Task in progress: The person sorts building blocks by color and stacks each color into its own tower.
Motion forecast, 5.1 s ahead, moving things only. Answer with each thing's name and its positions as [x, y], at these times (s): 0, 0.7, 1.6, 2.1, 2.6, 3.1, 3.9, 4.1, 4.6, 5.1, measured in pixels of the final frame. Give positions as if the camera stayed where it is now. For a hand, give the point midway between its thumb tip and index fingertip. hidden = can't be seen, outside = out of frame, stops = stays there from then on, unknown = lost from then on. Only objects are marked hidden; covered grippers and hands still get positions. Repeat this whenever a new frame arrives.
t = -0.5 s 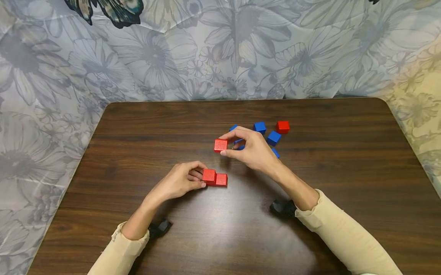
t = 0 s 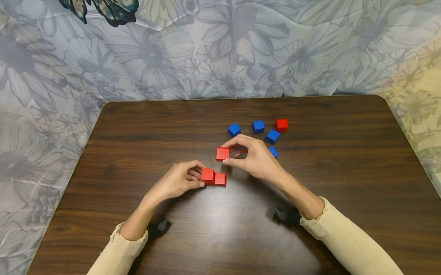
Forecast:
red cube block: [223, 154] [223, 168] [218, 174] stops
right hand: [229, 156] [229, 170] [225, 177] [225, 178] [224, 178] [224, 178] [238, 158] [243, 153] [252, 143] [267, 131]

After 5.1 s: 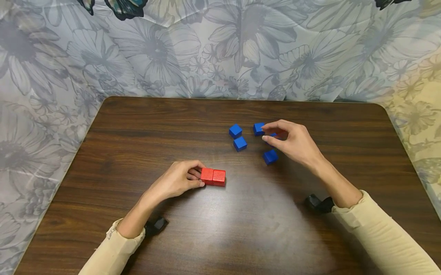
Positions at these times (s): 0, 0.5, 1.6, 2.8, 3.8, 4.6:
red cube block: [282, 132] [282, 132] [282, 132] [284, 128] [289, 124] [283, 129]
right hand: [270, 134] [280, 127] [291, 122] [288, 126] [293, 121] [287, 127]

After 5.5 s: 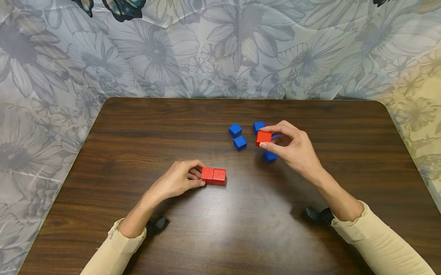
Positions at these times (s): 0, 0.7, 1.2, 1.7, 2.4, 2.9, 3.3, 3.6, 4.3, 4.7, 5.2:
red cube block: [264, 139] [246, 149] [234, 155] [223, 162] [216, 168] [215, 171] stops
left hand: [212, 178] [211, 178] [211, 179] [211, 178] [211, 179] [211, 179] [211, 179] [211, 178] [210, 177] [200, 164] [210, 154]
right hand: [268, 139] [250, 150] [238, 156] [226, 162] [218, 169] [217, 172] [217, 173] [216, 172] [218, 170] [231, 161] [243, 155]

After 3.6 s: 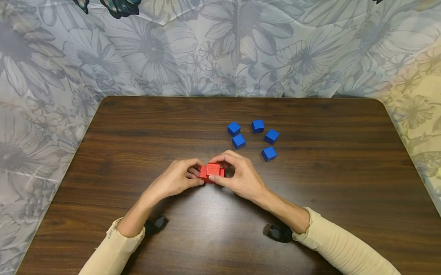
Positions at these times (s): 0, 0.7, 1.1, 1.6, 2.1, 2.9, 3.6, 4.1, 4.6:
left hand: [210, 177] [209, 176] [199, 163] [209, 152] [228, 144] [264, 152] [281, 156] [283, 158] [280, 155]
right hand: [215, 171] [217, 169] [229, 160] [242, 154] [263, 146] [286, 145] [289, 146] [288, 148] [287, 149]

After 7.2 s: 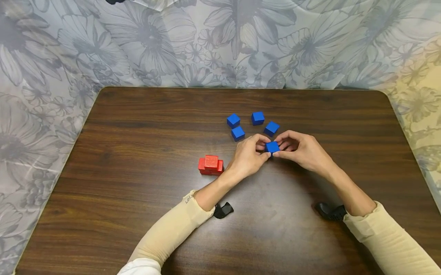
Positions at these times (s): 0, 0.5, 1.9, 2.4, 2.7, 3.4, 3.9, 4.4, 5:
blue cube block: [272, 148] [271, 152] [261, 165] stops
left hand: [276, 148] [276, 152] [267, 166] stops
right hand: [281, 148] [283, 153] [272, 168] [270, 170] [270, 171] [269, 171] [269, 168] [275, 156] [281, 148]

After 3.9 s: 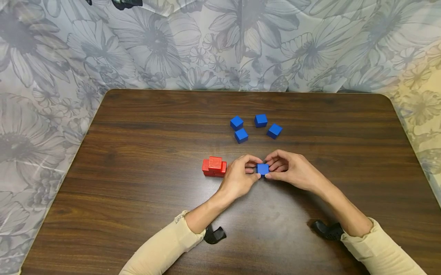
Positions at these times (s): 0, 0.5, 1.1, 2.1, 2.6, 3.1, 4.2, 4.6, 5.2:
right hand: [272, 170] [279, 157] [284, 150] [286, 130] [284, 130] [282, 129] [284, 128] [287, 130] [290, 137]

